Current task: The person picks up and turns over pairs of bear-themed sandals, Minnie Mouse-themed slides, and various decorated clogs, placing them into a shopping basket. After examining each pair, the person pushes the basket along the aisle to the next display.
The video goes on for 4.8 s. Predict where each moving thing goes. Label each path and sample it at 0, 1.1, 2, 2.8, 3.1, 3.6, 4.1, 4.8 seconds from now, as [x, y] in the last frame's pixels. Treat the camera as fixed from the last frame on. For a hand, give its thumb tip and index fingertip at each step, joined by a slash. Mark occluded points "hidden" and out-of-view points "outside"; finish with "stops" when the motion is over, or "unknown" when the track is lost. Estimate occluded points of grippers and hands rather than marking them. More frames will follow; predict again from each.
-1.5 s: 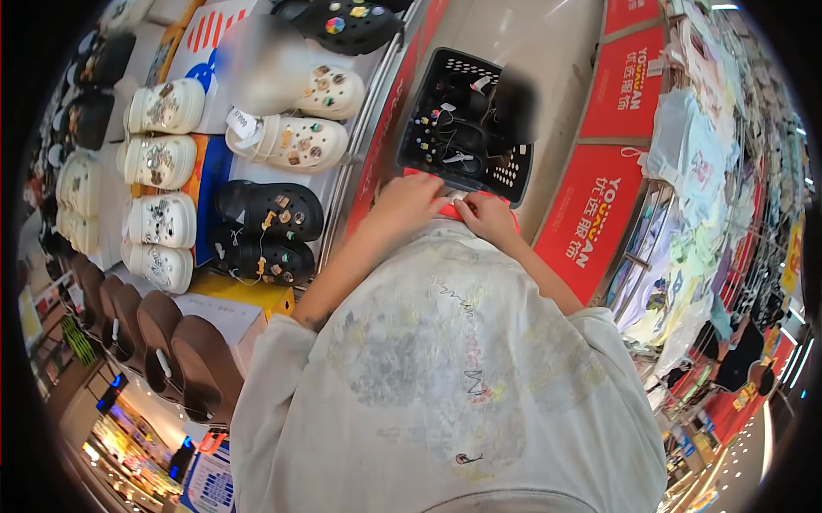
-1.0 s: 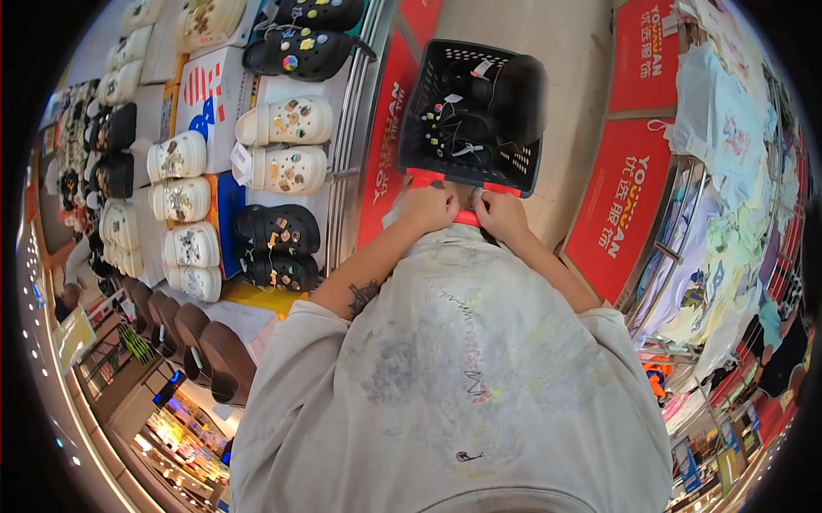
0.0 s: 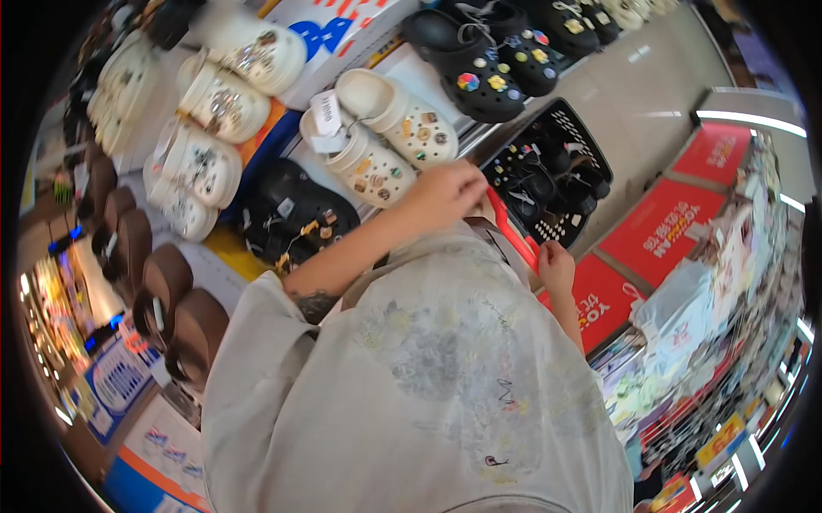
pair of cream clogs with brown charms: [383, 139] [388, 134] [405, 141] [408, 151] [411, 156] [410, 141] [417, 149] [425, 149]
left hand: [481, 188]/[478, 186] [408, 159]/[398, 161] [402, 149]/[406, 148] [419, 182]/[418, 174] [420, 188]/[420, 181] [370, 142]/[389, 144] [388, 157]/[408, 150] [372, 153]/[411, 143]
right hand: [545, 246]/[544, 245] [444, 156]/[452, 142] [471, 171]/[482, 134] [469, 166]/[480, 145] [471, 172]/[476, 148] [459, 195]/[470, 155] [464, 184]/[474, 167] [466, 188]/[481, 156]

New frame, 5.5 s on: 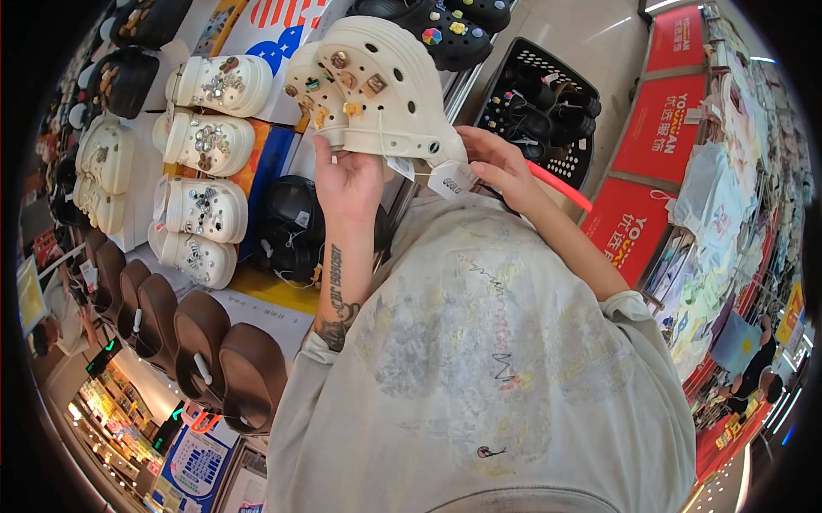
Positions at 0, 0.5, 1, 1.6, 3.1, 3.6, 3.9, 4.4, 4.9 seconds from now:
pair of cream clogs with brown charms: [370, 92] [396, 98] [432, 113] [418, 120] [415, 125] [420, 124] [405, 112] [428, 119] [429, 120]
left hand: [315, 135]/[337, 103] [336, 129]/[373, 97] [408, 123]/[426, 114] [442, 165]/[432, 152] [352, 129]/[390, 113] [358, 133]/[392, 114] [439, 153]/[431, 156] [448, 181]/[455, 162] [457, 185]/[453, 166]
right hand: [471, 170]/[454, 133] [495, 142]/[480, 110] [532, 126]/[526, 85] [510, 153]/[506, 102] [515, 155]/[479, 145] [519, 148]/[491, 132] [536, 137]/[531, 82] [485, 128]/[502, 75] [483, 126]/[500, 79]

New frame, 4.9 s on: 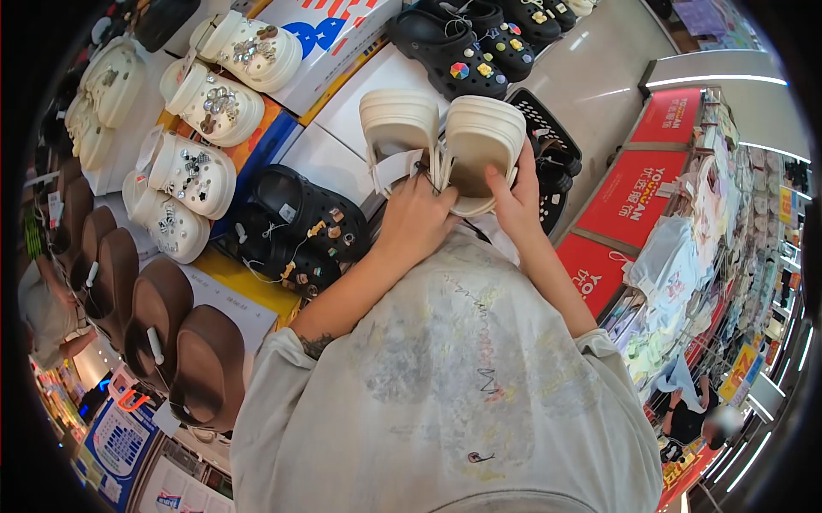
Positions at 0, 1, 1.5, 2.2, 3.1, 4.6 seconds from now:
pair of cream clogs with brown charms: [441, 147] [397, 184] [386, 122] [371, 135] [380, 133] [380, 133]
left hand: [448, 214]/[450, 196] [421, 110]/[448, 118] [432, 138]/[415, 135] [381, 140]/[359, 107] [392, 178]/[342, 140] [508, 172]/[503, 168]
right hand: [489, 166]/[513, 127] [509, 156]/[478, 127] [484, 130]/[476, 88] [399, 129]/[399, 109] [485, 178]/[493, 147] [509, 186]/[504, 191]

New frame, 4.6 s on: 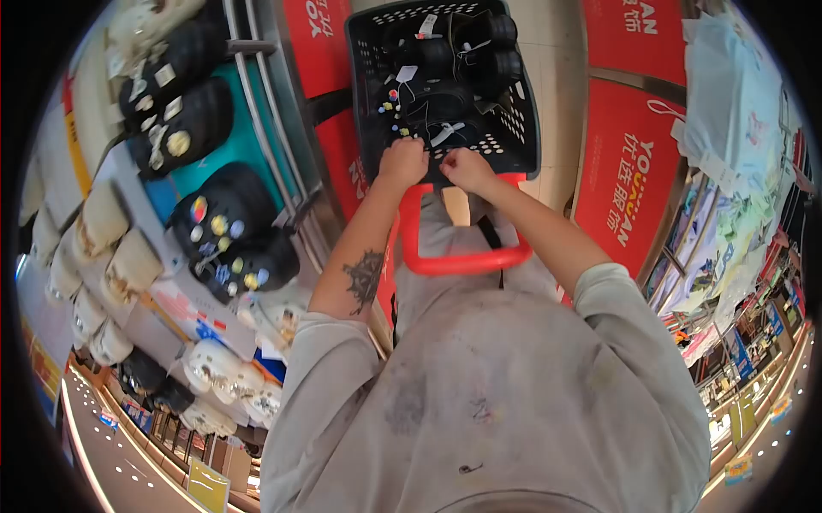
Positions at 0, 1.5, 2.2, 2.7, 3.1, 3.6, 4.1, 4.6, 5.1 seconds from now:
black shopping basket with red handle: [443, 92] [443, 92] [443, 92] [443, 92] [443, 92] [443, 92] [428, 97] [441, 84] [426, 24]
pair of black clogs with colorful charms: [426, 113] [415, 168] [199, 359] [173, 316] [176, 326] stops
left hand: [425, 155]/[419, 151] [399, 230]/[373, 235] [191, 378]/[203, 377] [167, 334]/[174, 337] [164, 342]/[174, 343] [184, 378]/[188, 377] [439, 262]/[431, 247] [440, 215]/[428, 221] [431, 140]/[419, 152]
right hand: [442, 168]/[444, 170] [441, 211]/[464, 192] [179, 374]/[161, 359] [156, 323]/[146, 314] [152, 333]/[139, 325] [160, 329]/[151, 331] [461, 232]/[480, 226] [458, 223]/[474, 224] [453, 134]/[473, 142]

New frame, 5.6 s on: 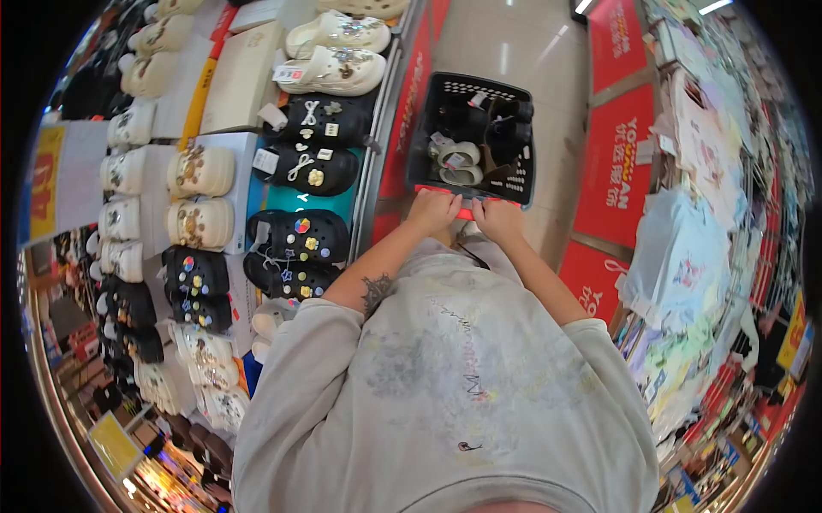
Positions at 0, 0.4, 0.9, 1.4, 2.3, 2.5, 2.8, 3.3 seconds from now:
black shopping basket with red handle: [473, 139] [465, 140] [432, 146] stops
pair of black clogs with colorful charms: [295, 254] [295, 254] [297, 255] [310, 249] [311, 247] [323, 242] [328, 239] [328, 222]
left hand: [460, 202]/[449, 210] [426, 233]/[420, 229] [269, 262]/[258, 261] [292, 248]/[296, 246] [294, 256]/[298, 263] [312, 262]/[319, 259] [316, 259]/[325, 253] [289, 246]/[302, 237]
right hand: [475, 203]/[484, 213] [462, 194]/[468, 193] [346, 229]/[342, 213] [323, 245]/[318, 212] [327, 232]/[340, 197] [336, 228]/[341, 184] [336, 226]/[336, 181] [355, 216]/[365, 184]

